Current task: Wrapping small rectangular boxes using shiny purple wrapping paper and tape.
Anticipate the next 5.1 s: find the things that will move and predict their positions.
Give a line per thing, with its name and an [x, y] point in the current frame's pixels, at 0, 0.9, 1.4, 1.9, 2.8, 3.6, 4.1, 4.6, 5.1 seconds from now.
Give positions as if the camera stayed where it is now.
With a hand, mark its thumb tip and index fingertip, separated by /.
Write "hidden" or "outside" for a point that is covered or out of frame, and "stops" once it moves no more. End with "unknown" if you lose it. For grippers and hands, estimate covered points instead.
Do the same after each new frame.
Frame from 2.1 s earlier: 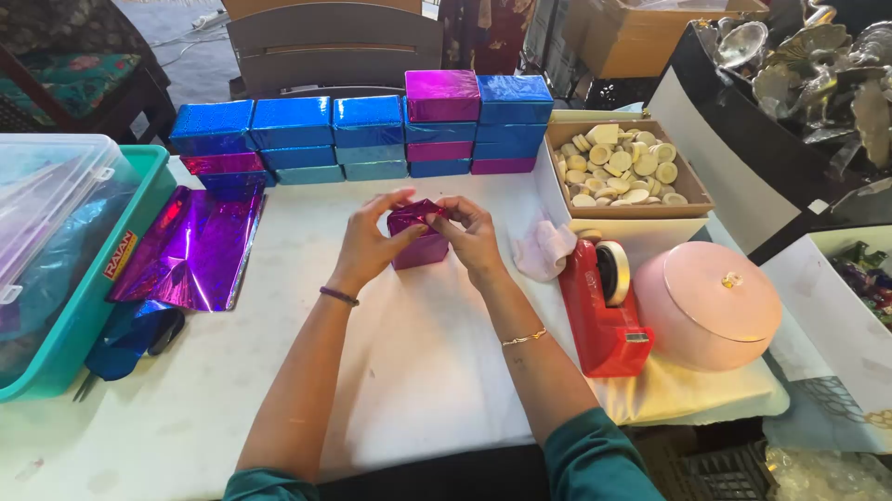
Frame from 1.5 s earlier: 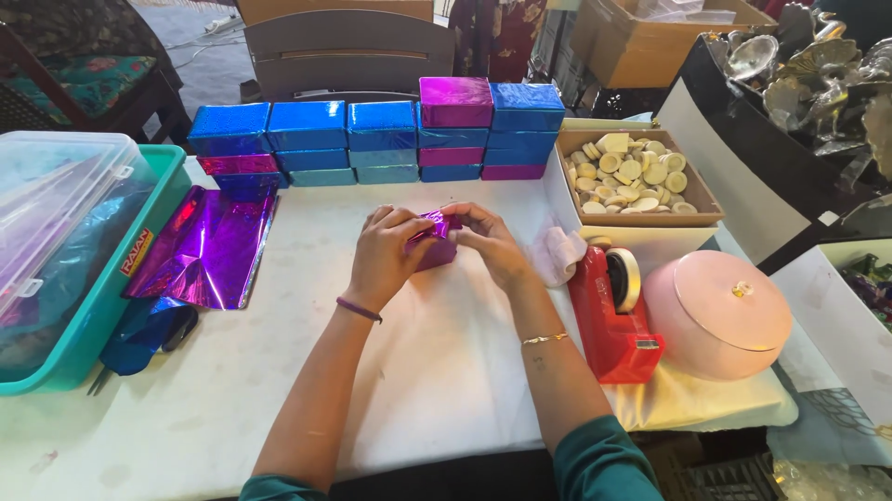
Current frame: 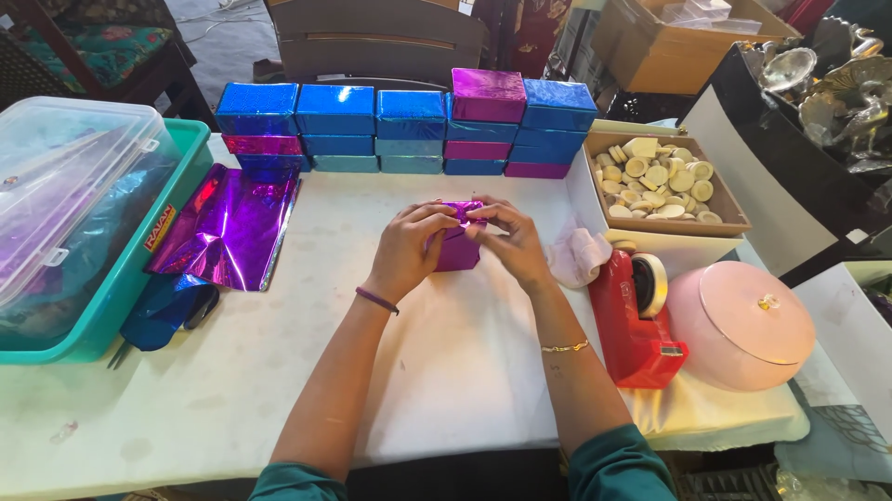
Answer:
box wrapped in shiny purple paper: [456, 237] [457, 236] [455, 234] [446, 234] [426, 225] [426, 222] [422, 215] [427, 215] [431, 225]
left hand: [441, 228]/[454, 223] [451, 236]/[460, 225] [454, 231]/[472, 208] [452, 230]/[440, 201] [388, 194]/[393, 184] [409, 206]/[394, 160] [423, 207]/[413, 178] [426, 205]/[420, 197] [420, 209]/[424, 199]
right hand: [469, 233]/[468, 216] [463, 230]/[464, 209] [466, 226]/[470, 199] [459, 230]/[472, 189] [453, 267]/[455, 199] [441, 257]/[441, 221] [436, 254]/[445, 215] [434, 258]/[442, 209] [442, 227]/[445, 213]

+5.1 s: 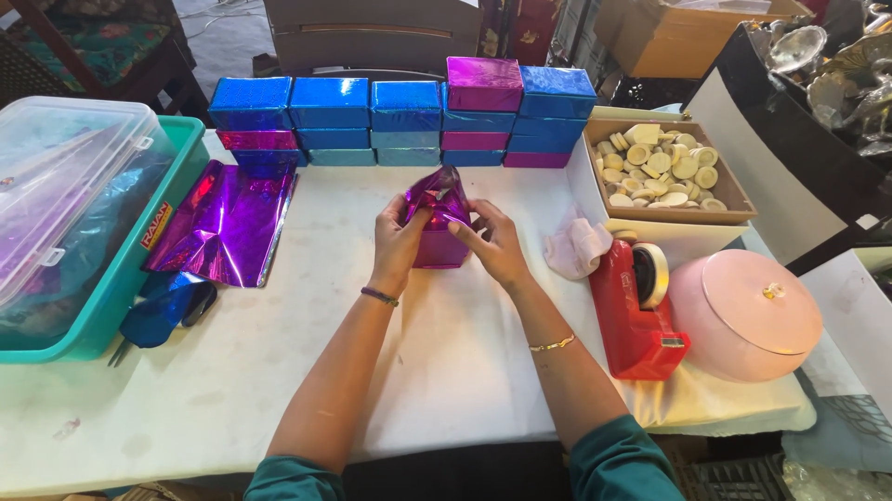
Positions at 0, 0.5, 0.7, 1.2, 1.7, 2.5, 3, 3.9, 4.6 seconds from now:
left hand: [428, 206]/[431, 196] [438, 206]/[436, 198] [429, 197]/[432, 188] [452, 219]/[428, 179] [445, 213]/[449, 207] [436, 207]/[440, 172] [421, 202]/[427, 208] [447, 215]/[437, 186] [435, 206]/[442, 191]
right hand: [451, 225]/[453, 210] [449, 221]/[455, 220] [452, 221]/[454, 219] [462, 218]/[463, 219] [459, 220]/[459, 217] [463, 212]/[461, 196] [465, 213]/[461, 198] [458, 216]/[456, 200] [502, 199]/[478, 176]

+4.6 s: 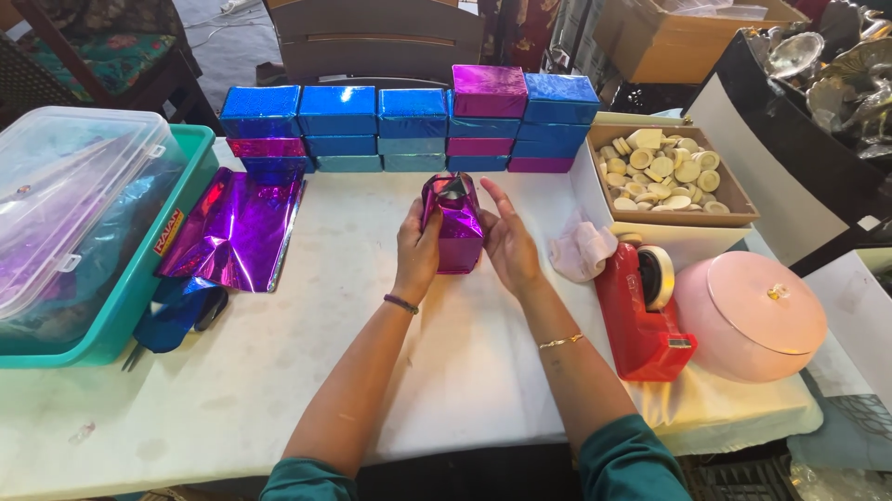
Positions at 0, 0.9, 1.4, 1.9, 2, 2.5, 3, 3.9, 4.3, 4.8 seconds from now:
left hand: [438, 209]/[445, 194] [438, 211]/[444, 195] [460, 213]/[449, 201] [451, 216]/[439, 192] [453, 218]/[439, 189] [425, 211]/[432, 175] [447, 220]/[429, 177] [419, 207]/[425, 183] [433, 207]/[436, 188] [441, 205]/[443, 197]
right hand: [503, 201]/[480, 179] [472, 224]/[465, 194] [469, 219]/[465, 197] [470, 211]/[465, 206] [474, 208]/[468, 207] [466, 218]/[466, 197] [465, 218]/[466, 195] [460, 211]/[467, 192] [460, 209]/[466, 193] [470, 202]/[465, 191]

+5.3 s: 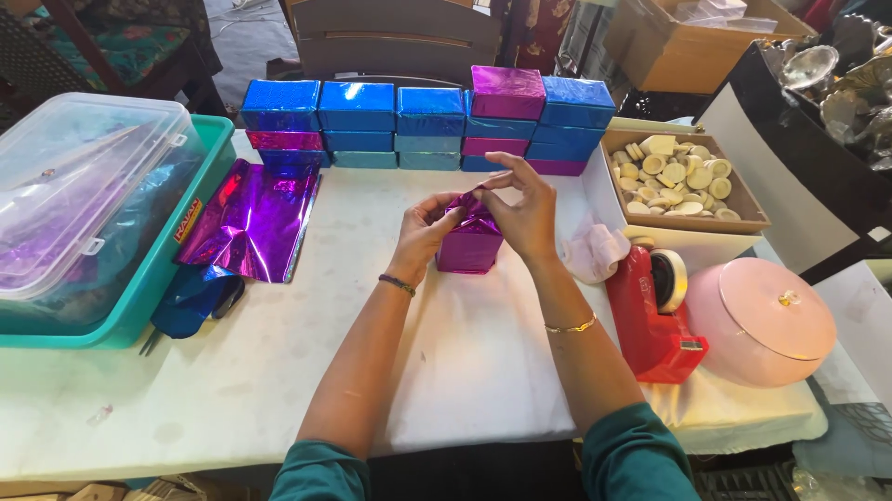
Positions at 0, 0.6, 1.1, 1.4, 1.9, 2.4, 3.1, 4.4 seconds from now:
left hand: [461, 209]/[466, 198] [457, 218]/[463, 197] [451, 216]/[454, 201] [447, 220]/[457, 213] [451, 231]/[460, 223] [450, 232]/[458, 229] [453, 233]/[453, 214] [457, 232]/[455, 203]
right hand: [475, 194]/[489, 155] [469, 245]/[484, 189] [466, 242]/[478, 208] [464, 243]/[472, 211] [467, 238]/[471, 211] [466, 230]/[470, 211] [466, 237]/[470, 215] [461, 250]/[477, 192]

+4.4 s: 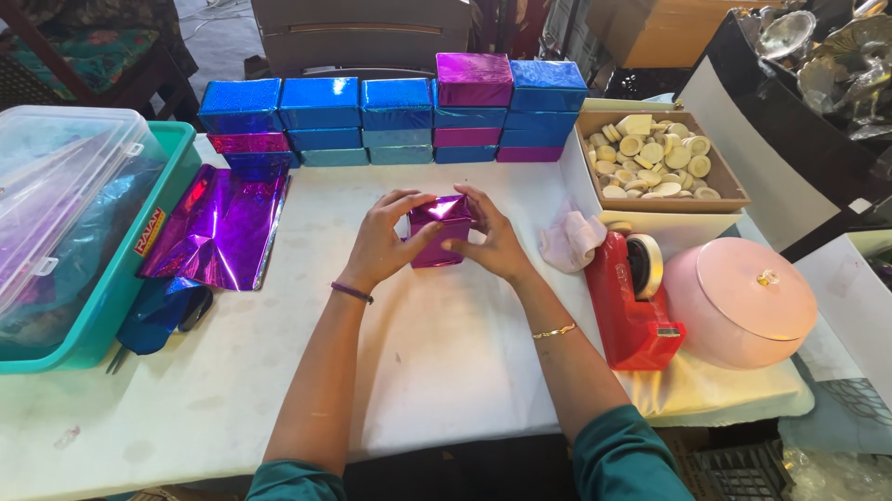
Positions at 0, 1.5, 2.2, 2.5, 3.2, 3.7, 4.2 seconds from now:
left hand: [436, 227]/[433, 197] [421, 195]/[421, 195] [421, 199]/[421, 188] [419, 200]/[424, 197] [425, 222]/[427, 207] [423, 223]/[420, 206] [420, 231]/[423, 212]
right hand: [443, 245]/[456, 185] [455, 193]/[448, 187] [441, 197]/[443, 182] [440, 224]/[440, 190] [441, 224]/[437, 201] [441, 222]/[440, 210] [610, 248]/[615, 239]

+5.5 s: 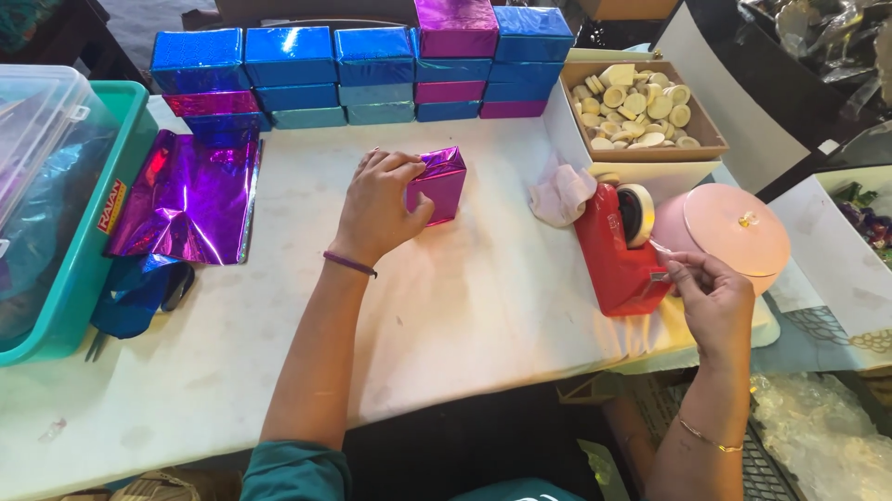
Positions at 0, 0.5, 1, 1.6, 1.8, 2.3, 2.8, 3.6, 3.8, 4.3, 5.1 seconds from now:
box wrapped in shiny purple paper: [435, 186] [435, 185] [440, 190] [440, 194] [440, 193] [441, 193] [442, 194] [443, 186] [442, 188] [431, 137] [456, 166]
strip of clear tape: [662, 250] [671, 285] [569, 234] [442, 170] [439, 169] [439, 167] [443, 165] hidden hidden hidden hidden
left hand: [424, 196]/[422, 170] [422, 195]/[421, 169] [423, 197]/[429, 174] [418, 195]/[429, 176] [418, 196]/[428, 176] [421, 199]/[429, 178] [423, 201]/[430, 179] [445, 196]/[430, 155] [448, 206]/[434, 138] [416, 164]/[398, 134] [407, 169]/[405, 138]
right hand: [671, 265]/[670, 260] [667, 286]/[685, 271] [549, 234]/[549, 228] [452, 169]/[469, 141] [449, 168]/[464, 143] [449, 170]/[464, 158] [447, 156]/[479, 161] [472, 195]/[473, 156] [459, 208]/[458, 156] [487, 169]/[516, 114] [476, 182]/[474, 145]

